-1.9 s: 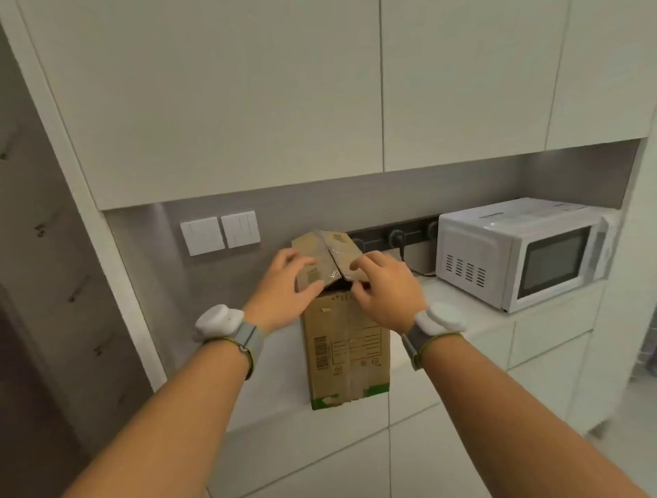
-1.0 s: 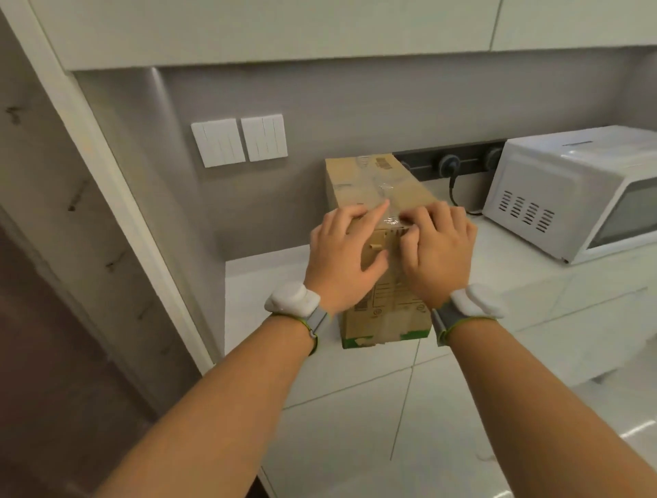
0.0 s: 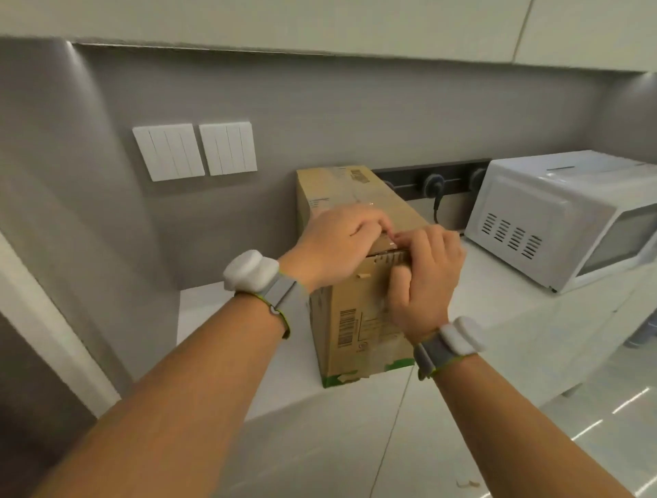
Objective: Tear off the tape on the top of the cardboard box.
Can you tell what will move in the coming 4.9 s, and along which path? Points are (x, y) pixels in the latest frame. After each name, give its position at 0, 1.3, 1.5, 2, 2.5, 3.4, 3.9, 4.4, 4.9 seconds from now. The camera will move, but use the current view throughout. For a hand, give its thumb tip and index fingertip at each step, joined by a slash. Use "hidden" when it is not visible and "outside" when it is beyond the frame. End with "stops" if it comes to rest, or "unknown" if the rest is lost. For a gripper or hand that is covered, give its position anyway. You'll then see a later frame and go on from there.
brown cardboard box: (359, 277) (382, 291) (381, 287) (382, 269) (387, 279) (393, 285) (390, 286) (388, 286) (401, 279)
clear tape piece: (378, 279) (378, 279) (378, 279) (378, 279) (378, 279) (378, 279) (394, 271) (397, 276) (355, 324)
left hand: (374, 214)/(395, 238) (370, 223)/(395, 241) (371, 221)/(396, 243) (389, 230)/(396, 240) (391, 231)/(407, 237) (373, 220)/(407, 241) (373, 224)/(408, 244) (375, 223)/(408, 243) (374, 221)/(382, 209)
right hand: (400, 261)/(396, 249) (412, 251)/(414, 251) (414, 251)/(417, 253) (394, 214)/(405, 248) (408, 210)/(411, 242) (429, 259)/(426, 254) (424, 262)/(419, 264) (426, 268)/(421, 275) (387, 294)/(385, 300)

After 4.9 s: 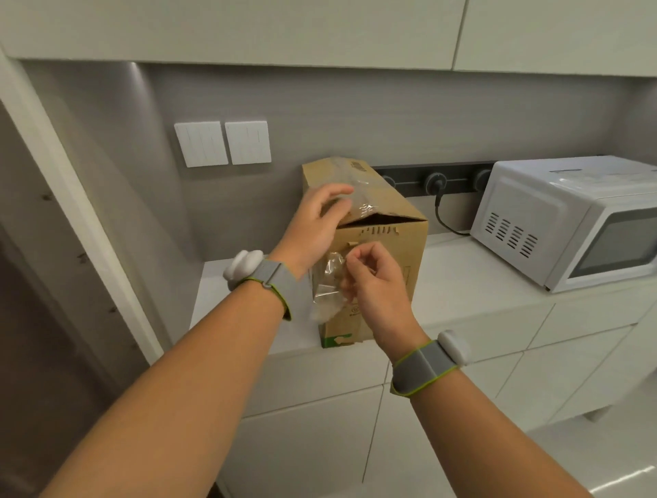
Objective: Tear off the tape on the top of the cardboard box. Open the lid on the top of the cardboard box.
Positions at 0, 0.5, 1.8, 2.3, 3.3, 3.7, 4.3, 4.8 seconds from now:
brown cardboard box: (366, 249) (373, 239) (373, 239) (373, 239) (373, 239) (373, 239) (393, 240) (401, 238)
clear tape piece: (331, 287) (267, 290) hidden hidden (251, 276) (254, 297) hidden hidden
left hand: (345, 199)/(355, 191) (253, 247)/(270, 276) (241, 283)/(257, 273) (254, 278)/(272, 284) (248, 277)/(242, 260) (248, 270)/(246, 277) (289, 237)/(294, 241) (319, 198)/(325, 186)
right hand: (350, 258)/(347, 262) (277, 275)/(273, 278) (290, 294)/(295, 284) (297, 298)/(297, 288) (292, 301)/(289, 292) (285, 288)/(284, 279) (311, 227)/(318, 216) (358, 229)/(369, 199)

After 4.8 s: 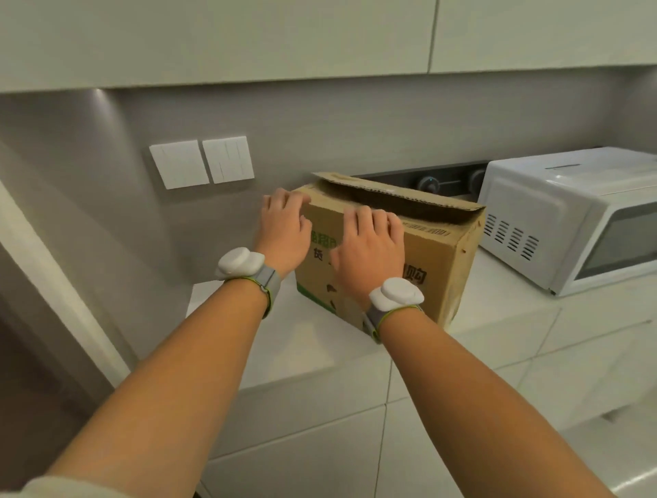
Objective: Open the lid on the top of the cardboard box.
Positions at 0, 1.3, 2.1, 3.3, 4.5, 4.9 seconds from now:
brown cardboard box: (388, 255) (356, 258) stops
left hand: (300, 215)/(307, 201) (353, 211)/(321, 202) stops
right hand: (344, 245)/(354, 213) (352, 255)/(365, 209) (347, 253)/(366, 208) (345, 252)/(366, 209) (348, 265)/(363, 262) (349, 263)/(356, 263)

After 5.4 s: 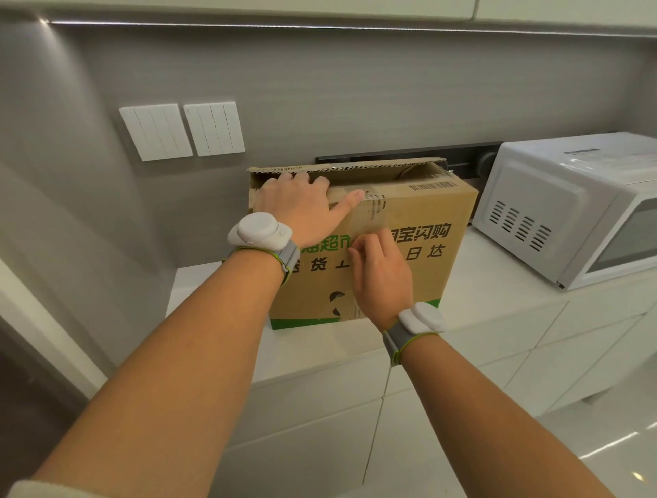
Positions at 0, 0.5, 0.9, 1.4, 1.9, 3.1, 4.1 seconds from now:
clear tape piece: (364, 216) (366, 225) (368, 221) (366, 219) (371, 197) (368, 146) (376, 164)
left hand: (360, 193)/(320, 188) (360, 192)/(322, 184) (360, 192)/(321, 185) (342, 184)/(319, 156) (341, 180)/(319, 142) (336, 179)/(315, 147) (335, 179)/(315, 153)
right hand: (354, 247)/(359, 252) (386, 231)/(383, 235) (392, 225)/(380, 223) (366, 234)/(373, 228) (381, 212)/(376, 208) (369, 159)/(371, 167) (392, 161)/(378, 146)

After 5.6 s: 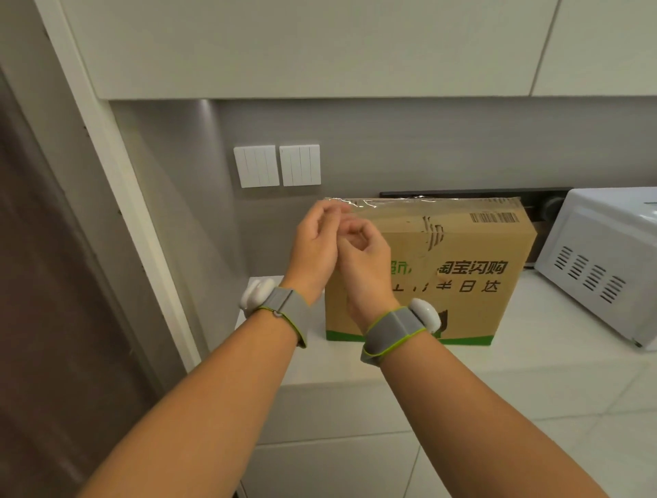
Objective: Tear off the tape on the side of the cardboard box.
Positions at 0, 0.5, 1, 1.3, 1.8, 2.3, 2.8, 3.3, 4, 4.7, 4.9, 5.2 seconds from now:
clear tape piece: (342, 221) (308, 262) (289, 285) (308, 324) stops
long clear tape strip: (421, 202) (421, 202) (421, 202) (421, 202) (421, 202) (421, 202) (421, 202) (421, 202) (421, 202) (421, 202) (421, 202) (434, 184)
left hand: (336, 210)/(354, 214) (268, 223)/(279, 258) (286, 285)/(291, 281) (287, 279)/(287, 283) (311, 215)/(321, 216) (337, 215)/(342, 205) (348, 222)/(355, 210) (350, 220)/(357, 209) (350, 220)/(357, 207) (348, 220)/(356, 206) stops
right hand: (332, 240)/(332, 232) (310, 275)/(299, 283) (305, 290)/(296, 299) (305, 293)/(295, 302) (325, 236)/(316, 246) (364, 210)/(363, 189) (357, 198)/(357, 193) (348, 192)/(357, 200) (342, 193)/(338, 186) (338, 199)/(339, 187) (343, 195)/(343, 187) (345, 197)/(347, 195)

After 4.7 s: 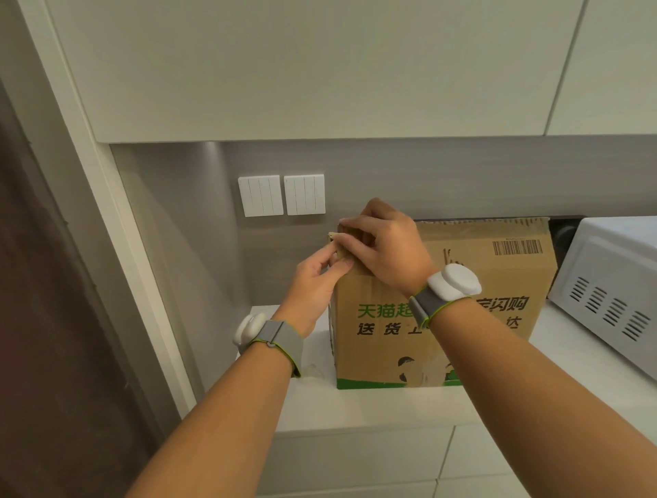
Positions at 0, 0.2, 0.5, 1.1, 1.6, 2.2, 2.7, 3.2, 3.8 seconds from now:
long clear tape strip: (443, 227) (443, 227) (445, 226) (442, 228) (455, 229) (515, 230) (507, 224) (530, 223) (544, 233)
left hand: (354, 256)/(362, 241) (355, 256)/(363, 241) (353, 255)/(362, 237) (353, 254)/(360, 238) (354, 254)/(362, 246) (414, 231)/(403, 232) (412, 233)/(396, 227) stops
right hand: (343, 234)/(344, 221) (348, 230)/(348, 221) (351, 231)/(352, 229) (352, 223)/(357, 225) (413, 203)/(407, 212) (476, 216)/(457, 228) (463, 223)/(463, 242) (514, 211)/(509, 222) (527, 232)/(538, 226)

